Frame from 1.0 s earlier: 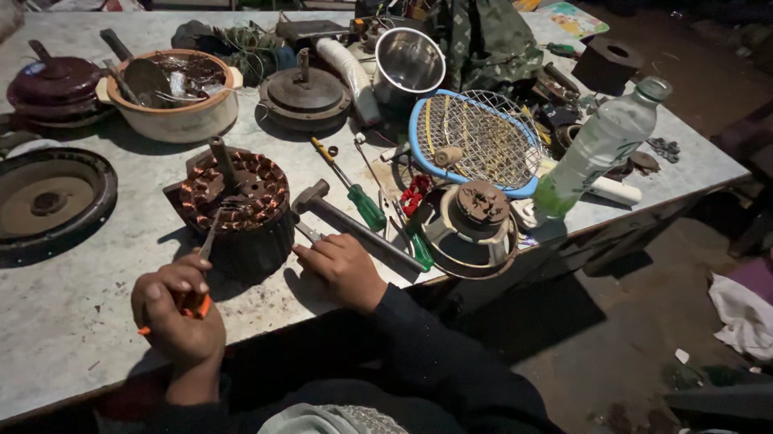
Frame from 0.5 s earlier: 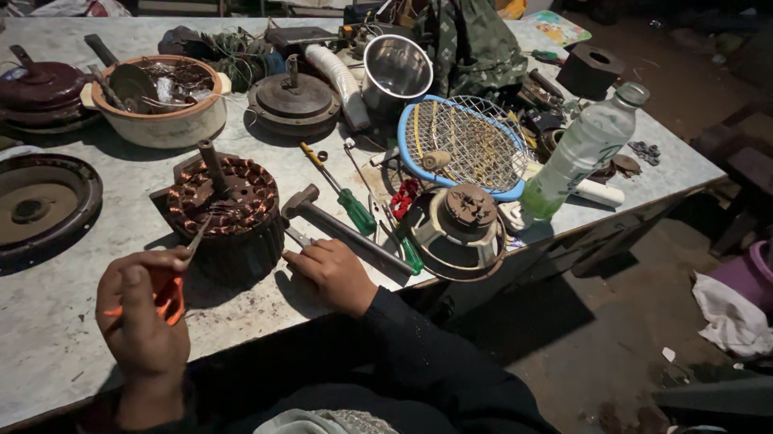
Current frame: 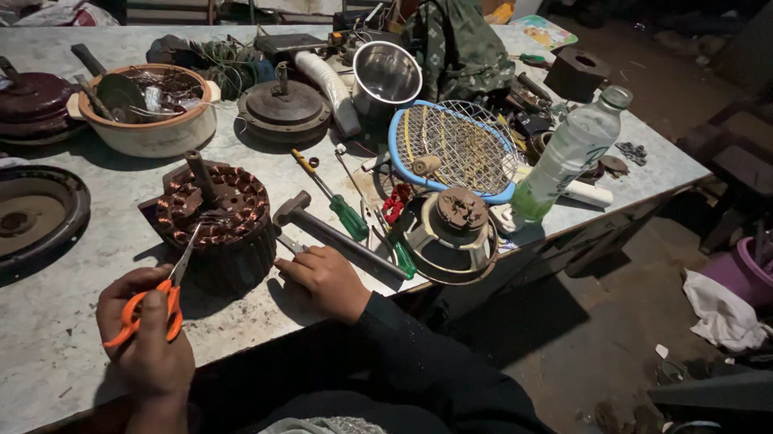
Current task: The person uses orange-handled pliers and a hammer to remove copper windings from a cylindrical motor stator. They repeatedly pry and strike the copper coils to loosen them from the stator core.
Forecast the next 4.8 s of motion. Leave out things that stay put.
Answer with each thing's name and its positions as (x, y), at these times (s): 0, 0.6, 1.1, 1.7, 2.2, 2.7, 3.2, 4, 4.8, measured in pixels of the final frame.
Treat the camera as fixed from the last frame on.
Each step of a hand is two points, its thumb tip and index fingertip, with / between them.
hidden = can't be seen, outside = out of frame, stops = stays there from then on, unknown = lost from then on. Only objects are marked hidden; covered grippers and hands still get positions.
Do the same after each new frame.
left hand: (153, 294)/(149, 281) (174, 296)/(156, 280) (170, 294)/(159, 275) (178, 300)/(158, 279) (182, 305)/(162, 283) (199, 304)/(187, 283) (181, 310)/(171, 290) (188, 310)/(177, 293) (189, 309)/(177, 292)

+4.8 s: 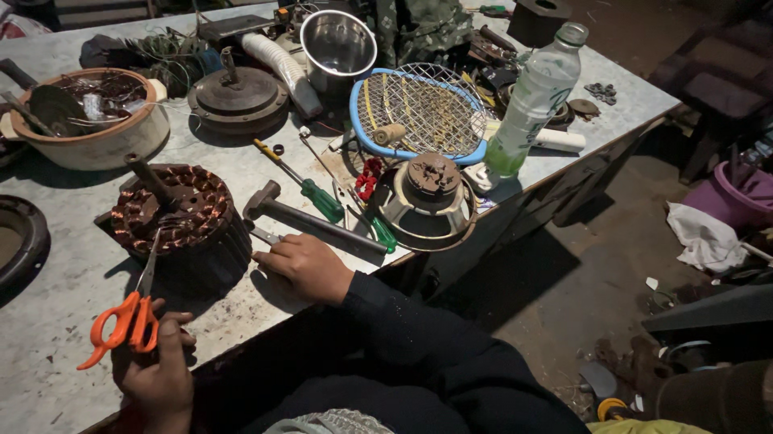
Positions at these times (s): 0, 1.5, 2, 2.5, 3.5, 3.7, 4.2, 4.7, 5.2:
left hand: (172, 320)/(156, 304) (196, 321)/(183, 303) (191, 323)/(178, 305) (196, 320)/(183, 304) (198, 319)/(183, 303) (200, 318)/(185, 301) (194, 321)/(175, 300) outside outside

